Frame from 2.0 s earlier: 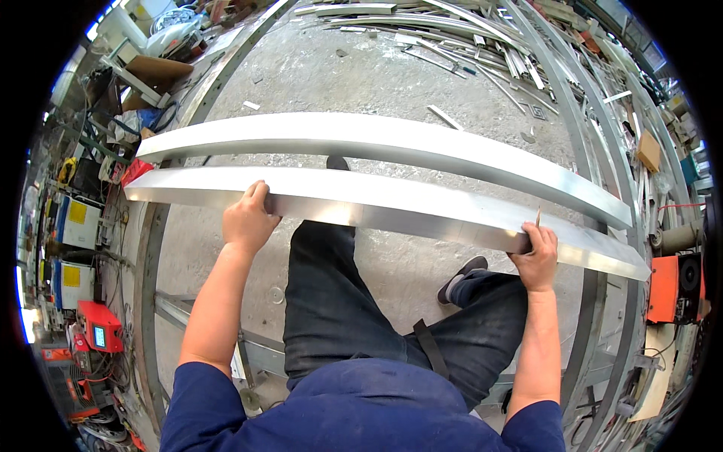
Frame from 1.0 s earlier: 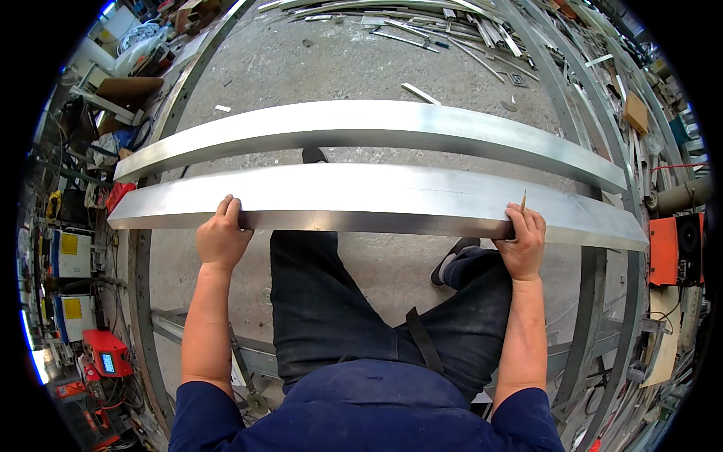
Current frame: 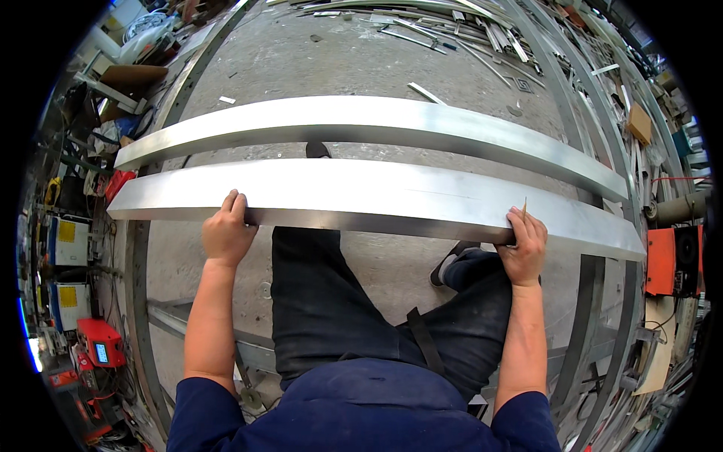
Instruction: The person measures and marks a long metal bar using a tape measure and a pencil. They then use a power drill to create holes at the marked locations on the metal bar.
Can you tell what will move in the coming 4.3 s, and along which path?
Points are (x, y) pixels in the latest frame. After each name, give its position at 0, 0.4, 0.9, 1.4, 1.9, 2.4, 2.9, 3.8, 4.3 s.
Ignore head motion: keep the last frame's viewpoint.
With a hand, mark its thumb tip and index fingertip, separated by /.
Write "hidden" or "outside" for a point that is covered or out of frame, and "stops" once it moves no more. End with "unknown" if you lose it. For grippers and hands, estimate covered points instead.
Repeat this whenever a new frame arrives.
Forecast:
wide aluminium bar: (375, 194) (378, 194) (377, 194) (374, 193) (361, 198) (350, 205) (356, 166) stops
pencil: (524, 209) (523, 209) (524, 210) (523, 211) (511, 213) (514, 254) (484, 265) (447, 242) (437, 254)
red tape measure: hidden hidden hidden hidden hidden (260, 282) (158, 305) (241, 350) (260, 356)
left hand: (246, 222)/(241, 198) (243, 220)/(242, 199) (244, 222)/(242, 199) (244, 221)/(241, 199) (253, 228)/(246, 204) (259, 252)/(238, 233) (143, 306)/(148, 301) (237, 343)/(236, 330) (256, 343)/(248, 334)
right hand: (502, 241)/(510, 215) (504, 241)/(511, 214) (502, 239)/(510, 216) (501, 239)/(510, 216) (500, 245)/(502, 220) (489, 262)/(501, 243) (460, 275)/(461, 255) (431, 258)/(425, 238) (435, 264)/(429, 245)

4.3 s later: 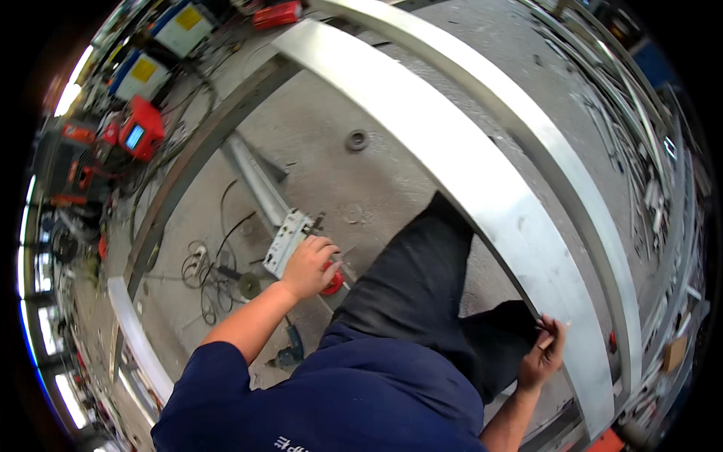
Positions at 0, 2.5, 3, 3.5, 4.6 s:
left hand: (338, 265)/(337, 251) (432, 222)/(438, 215) (429, 227)/(432, 220) (418, 221)/(424, 214) (486, 214)/(491, 208)

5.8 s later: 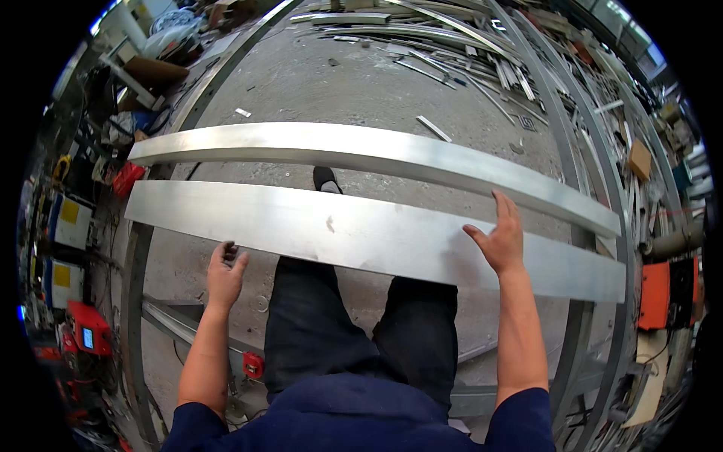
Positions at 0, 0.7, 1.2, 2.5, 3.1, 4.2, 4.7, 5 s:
narrow aluminium square tube: (384, 150) (318, 121) (281, 109) stops
blue corded power drill: hidden hidden hidden (301, 442) (301, 442) (312, 440) (320, 443) (317, 445)
left hand: (246, 254)/(234, 241) (296, 139)/(301, 111) (265, 207)/(263, 162) (203, 419)/(204, 423) (307, 430)/(307, 437) (300, 409)/(298, 421) (316, 408)/(317, 413) (306, 414)/(320, 417)
right hand: (473, 229)/(500, 195) (481, 167)/(479, 128) (475, 203)/(480, 159) (481, 226)/(475, 200) (464, 222)/(476, 194) (329, 198)/(324, 183) (366, 209)/(365, 197) (360, 216)/(359, 204)

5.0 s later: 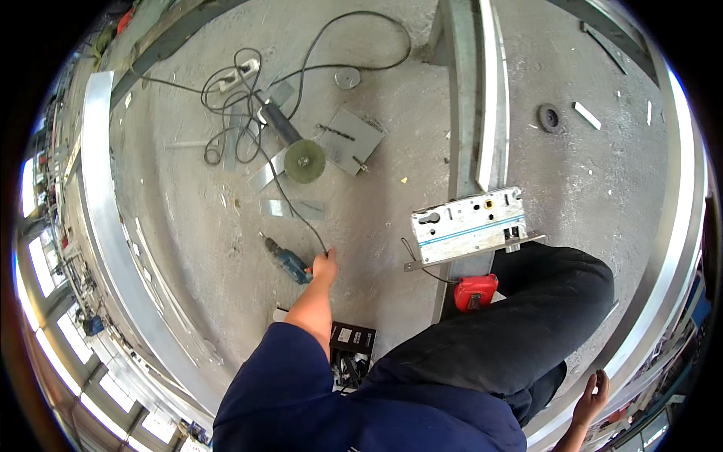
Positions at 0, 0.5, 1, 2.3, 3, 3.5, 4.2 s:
blue corded power drill: (291, 266) (274, 262) (180, 244) (508, 427) (514, 431) (511, 428) (516, 424)
left hand: (333, 246)/(333, 258) (243, 250)/(253, 258) (55, 341)/(86, 362) outside/(582, 445) outside/(585, 447) outside/(579, 442) outside/(568, 438)
right hand: (595, 378)/(601, 371) (587, 364)/(592, 358) (580, 379)/(568, 349) outside/(514, 428) outside/(518, 425) outside/(514, 427) outside/(519, 411)

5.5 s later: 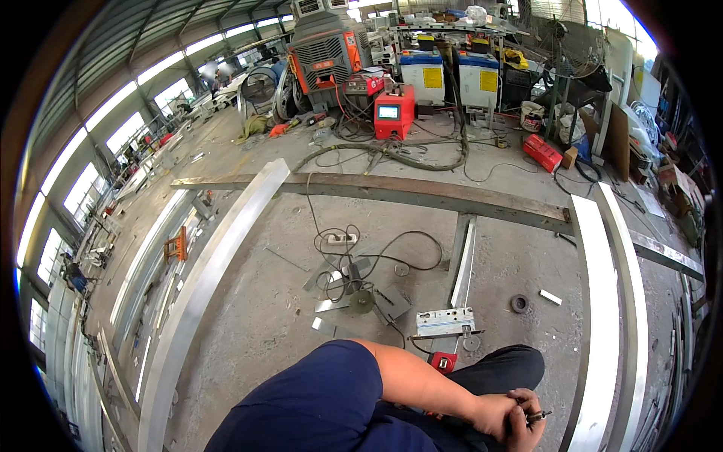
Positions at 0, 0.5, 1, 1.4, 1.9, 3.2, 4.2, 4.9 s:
wide aluminium bar: (599, 350) (599, 350) (599, 350) (599, 350) (599, 350) (599, 350) (599, 350) (593, 391)
blue corded power drill: (491, 427) (475, 416) (478, 418) (483, 413) (488, 414) (475, 413) (481, 411) (515, 417)
left hand: (501, 442)/(518, 429) (512, 426)/(515, 421) (512, 436)/(514, 431) (519, 429)/(521, 425) (520, 428)/(521, 425) (512, 406)/(504, 410) (514, 404)/(507, 405) (536, 410)/(528, 415)
right hand: (515, 409)/(513, 417) (546, 415)/(551, 406) (532, 412)/(534, 413) (535, 415)/(535, 416) (535, 412)/(539, 408) outside outside outside

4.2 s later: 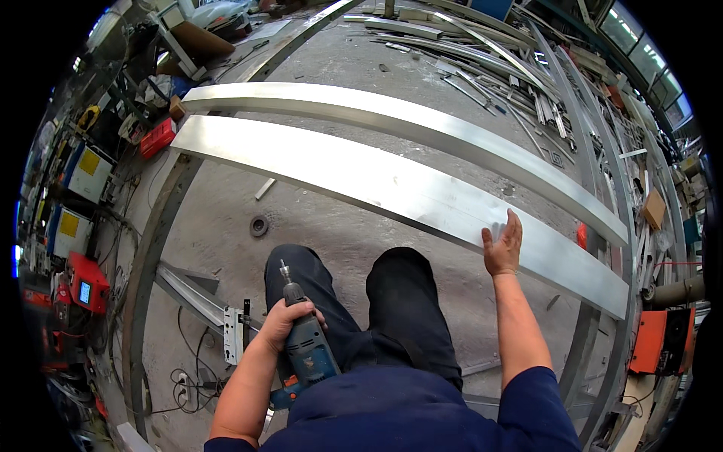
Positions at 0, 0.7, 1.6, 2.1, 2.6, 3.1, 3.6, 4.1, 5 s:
wide aluminium bar: (418, 194) (365, 201) (401, 203) stops
blue corded power drill: (307, 345) (305, 328) (245, 24) (594, 97) (563, 185) (544, 190) (545, 189) (493, 221) (465, 221)
left hand: (310, 305)/(312, 309) (316, 288)/(320, 297) (156, 45)/(196, 41) (301, 367)/(283, 381) outside (566, 376)/outside (565, 122)/(531, 138) (492, 187)/(489, 220) (473, 209)/(456, 230)
right hand: (483, 228)/(510, 209) (495, 237)/(512, 220) (431, 7)/(365, 114) (641, 149)/(611, 140) (587, 229)/(574, 218) (569, 237)/(555, 226) (581, 243)/(566, 229) (551, 262)/(522, 209) (525, 248)/(494, 202)

